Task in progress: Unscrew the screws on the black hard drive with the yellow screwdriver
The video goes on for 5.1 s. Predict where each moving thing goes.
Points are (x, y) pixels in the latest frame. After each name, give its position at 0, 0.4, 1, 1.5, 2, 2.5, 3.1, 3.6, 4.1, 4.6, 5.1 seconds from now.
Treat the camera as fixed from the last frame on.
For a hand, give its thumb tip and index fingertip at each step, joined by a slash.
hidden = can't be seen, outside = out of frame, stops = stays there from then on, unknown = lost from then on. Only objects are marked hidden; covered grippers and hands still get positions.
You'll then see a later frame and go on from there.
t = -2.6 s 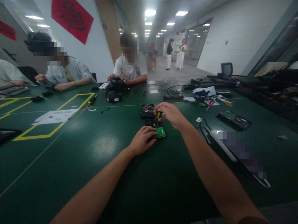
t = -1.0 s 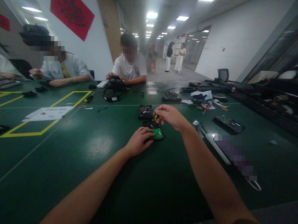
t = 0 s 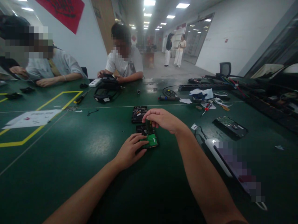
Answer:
right hand: (147, 119)/(144, 121) (150, 117)/(146, 119) (146, 119)/(144, 118) (148, 116)/(146, 116) (148, 115)/(147, 116) (145, 115)/(146, 116) (149, 117)/(151, 117) (144, 121)/(145, 122) (150, 119)/(147, 120) (151, 120)/(148, 118) (149, 119)/(145, 117)

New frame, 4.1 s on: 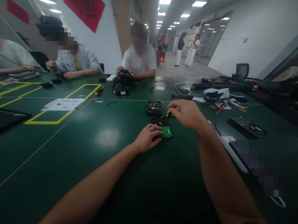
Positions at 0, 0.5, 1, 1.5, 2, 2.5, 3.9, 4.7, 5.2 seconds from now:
right hand: (170, 109)/(167, 110) (171, 110)/(168, 108) (169, 109)/(165, 107) (169, 109)/(165, 108) (168, 109)/(166, 107) (169, 107)/(171, 107) (171, 110)/(167, 108) (171, 109)/(166, 108) (176, 109)/(170, 109)

